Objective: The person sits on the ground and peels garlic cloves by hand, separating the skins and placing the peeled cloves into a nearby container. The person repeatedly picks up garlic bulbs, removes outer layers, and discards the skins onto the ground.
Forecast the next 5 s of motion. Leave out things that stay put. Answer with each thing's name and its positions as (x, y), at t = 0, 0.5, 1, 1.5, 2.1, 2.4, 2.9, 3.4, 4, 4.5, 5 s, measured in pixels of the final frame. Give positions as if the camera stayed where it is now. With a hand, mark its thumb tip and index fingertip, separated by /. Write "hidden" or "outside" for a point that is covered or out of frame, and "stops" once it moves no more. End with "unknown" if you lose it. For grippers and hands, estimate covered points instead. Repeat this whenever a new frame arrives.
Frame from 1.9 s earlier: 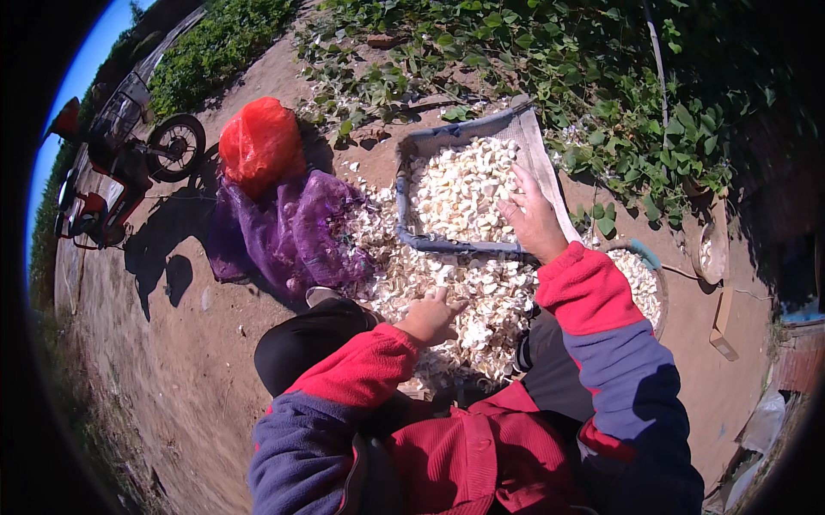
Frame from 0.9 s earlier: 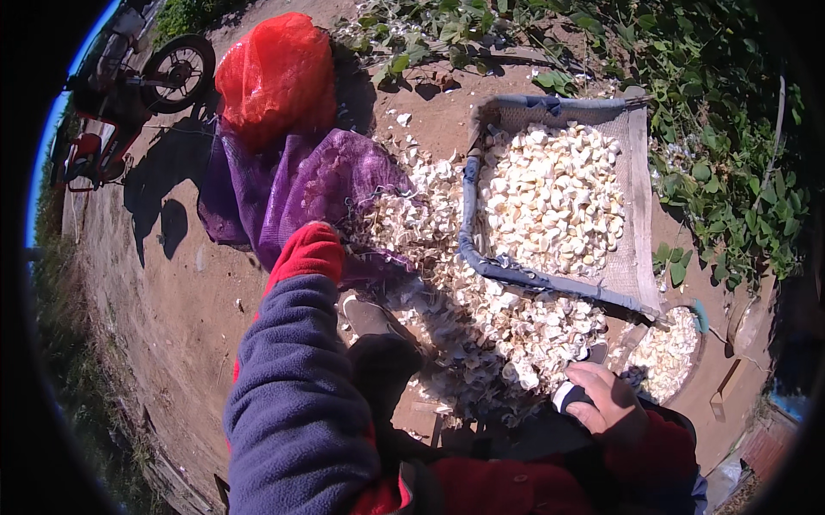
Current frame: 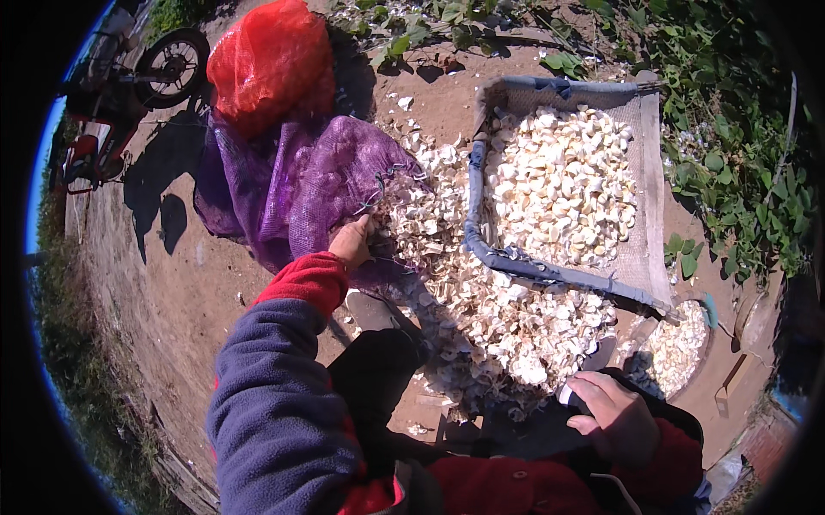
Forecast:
white garlic bulb: hidden (420, 307) (523, 457) (542, 414) (577, 432) (567, 429) (596, 441) (602, 408) (586, 410) (592, 411) (590, 417)
left hand: (369, 247)/(373, 221) (419, 329)/(433, 300) (509, 478)/(541, 457) (542, 438)/(553, 402) (579, 447)/(593, 412) (572, 417)/(577, 406) (594, 409)/(598, 405) (586, 365)/(581, 368) (575, 384)/(591, 371) (584, 412)/(592, 395) (603, 429)/(585, 379)
right hand: (570, 427)/(574, 386) (567, 446)/(578, 411) (534, 459)/(537, 442) (550, 431)/(568, 414) (624, 415)/(599, 428) (559, 458)/(577, 436) (648, 440)/(629, 437) (643, 425)/(616, 438) (564, 441)/(608, 394) (601, 416)/(612, 386) (614, 428)/(595, 405)

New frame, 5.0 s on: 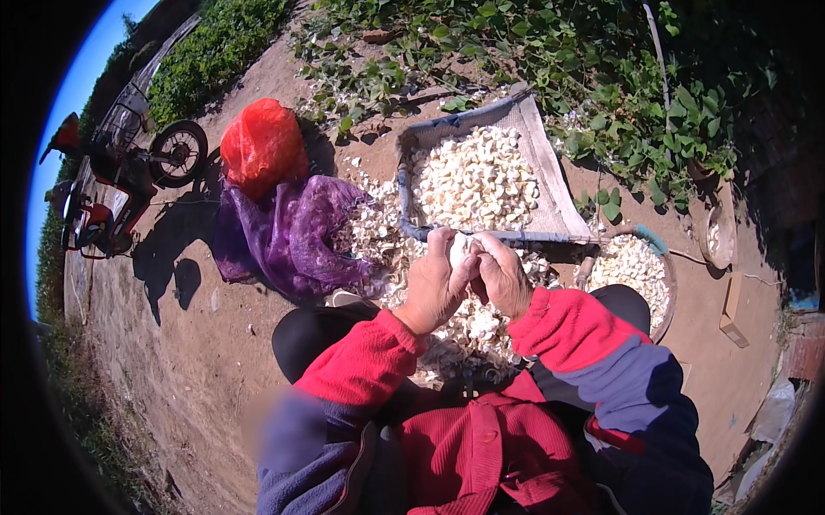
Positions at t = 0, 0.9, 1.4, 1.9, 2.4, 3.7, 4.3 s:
white garlic bulb: (463, 252) (459, 235) (452, 250) (456, 256) (452, 233) (454, 276) (464, 297)
left hand: (474, 255)/(449, 231) (451, 236)/(447, 227) (440, 231)/(444, 238) (439, 235)/(452, 235) (444, 227)/(452, 221) (450, 243)/(470, 257) (459, 258)/(482, 279)
right hand: (477, 248)/(468, 249) (464, 243)/(458, 231) (460, 240)/(461, 236) (461, 251)/(463, 239) (454, 245)/(459, 224) (479, 257)/(468, 234) (478, 254)/(482, 265)

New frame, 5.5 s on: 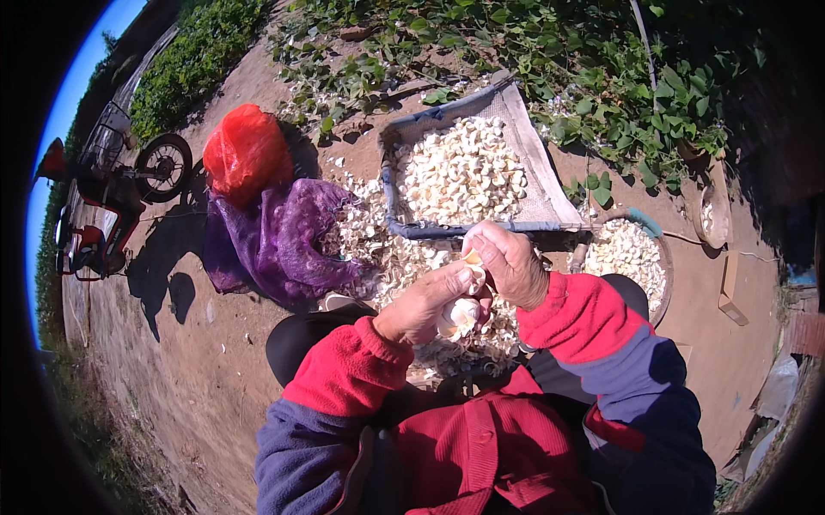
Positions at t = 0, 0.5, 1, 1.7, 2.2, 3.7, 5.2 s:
white garlic bulb: (462, 309) (468, 301) (462, 295) (473, 277) (472, 281) (471, 252) (466, 293)
pale garlic clove: hidden hidden hidden hidden hidden (499, 226) (643, 323)
left hand: (466, 268)/(487, 281) (471, 264)/(490, 273) (460, 256)/(483, 263) (479, 278)/(480, 273) (479, 282)/(490, 281) (485, 257)/(481, 254) (480, 260)/(483, 266)
right hand: (471, 240)/(469, 245) (660, 238)/(663, 219) (480, 270)/(473, 261) (482, 269)/(482, 269) (481, 273)/(485, 272) (504, 206)/(494, 219) (652, 322)/(648, 323)

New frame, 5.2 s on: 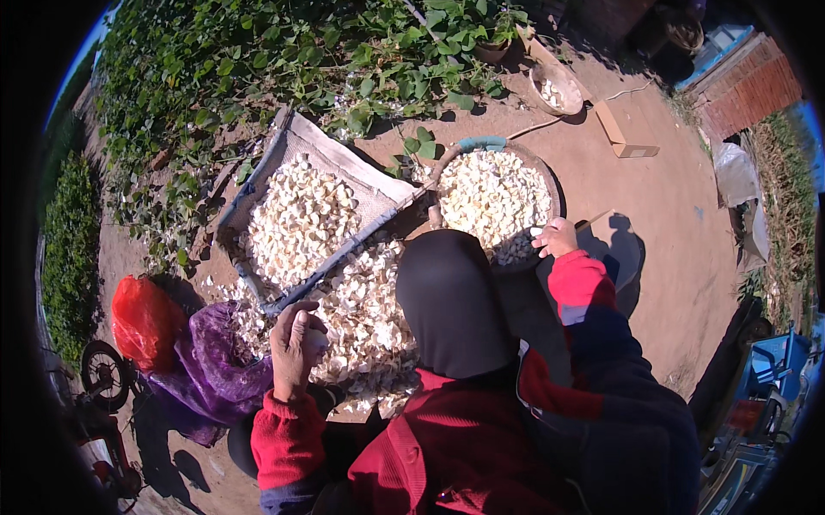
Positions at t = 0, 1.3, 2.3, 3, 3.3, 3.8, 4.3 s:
white garlic bulb: (314, 341) (272, 330) (282, 330) (284, 332) (278, 332) (283, 329) (266, 321)
left hand: (303, 310)/(317, 309) (269, 324)/(279, 310) (269, 328)/(268, 307) (263, 324)/(274, 307) (265, 327)/(269, 306) (265, 325)/(277, 303) (250, 321)/(261, 304)
right hand: (544, 225)/(541, 228) (298, 327)/(284, 322) (304, 327)/(290, 322) (276, 294)/(288, 301) (291, 325)/(283, 317) (281, 320)/(284, 310) (243, 244)/(237, 220)

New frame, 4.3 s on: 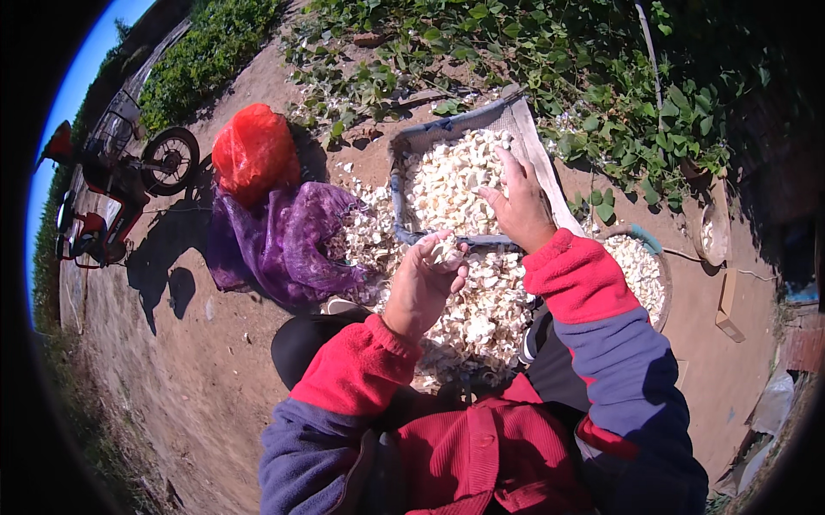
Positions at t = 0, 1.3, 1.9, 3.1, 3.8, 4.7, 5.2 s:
white garlic bulb: (445, 252) (449, 254) (455, 262) (383, 264) (396, 266) stops
left hand: (431, 242)/(450, 234) (442, 253)/(454, 228) (456, 249)/(466, 241) (359, 238)/(389, 235) (380, 241)/(404, 238) stops
right hand: (481, 177)/(489, 153) (490, 258)/(494, 264) (469, 281)/(469, 271) (474, 305)/(468, 296) (464, 301)/(465, 298) (472, 339)/(464, 333) (482, 323)/(482, 310)

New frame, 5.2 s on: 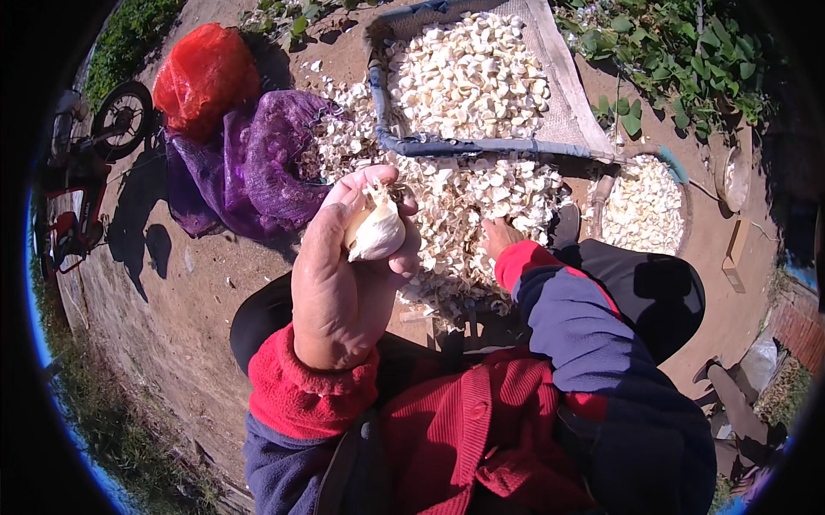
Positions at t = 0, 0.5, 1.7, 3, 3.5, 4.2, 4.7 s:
white garlic bulb: (376, 228) (378, 223) (360, 193) (341, 231) (444, 215) (479, 255) (474, 232)
left hand: (339, 188)/(385, 176) (348, 182)/(387, 170) (320, 167)/(356, 150) (310, 199)/(349, 180) (423, 191)/(444, 175) (473, 213)/(497, 220) (445, 180)/(492, 199)
right hand: (488, 241)/(488, 225) (482, 238)/(483, 234) (476, 203)/(477, 188) (587, 135)/(588, 142) (540, 242)/(523, 201) (486, 262)/(493, 252) (504, 247)/(499, 215)

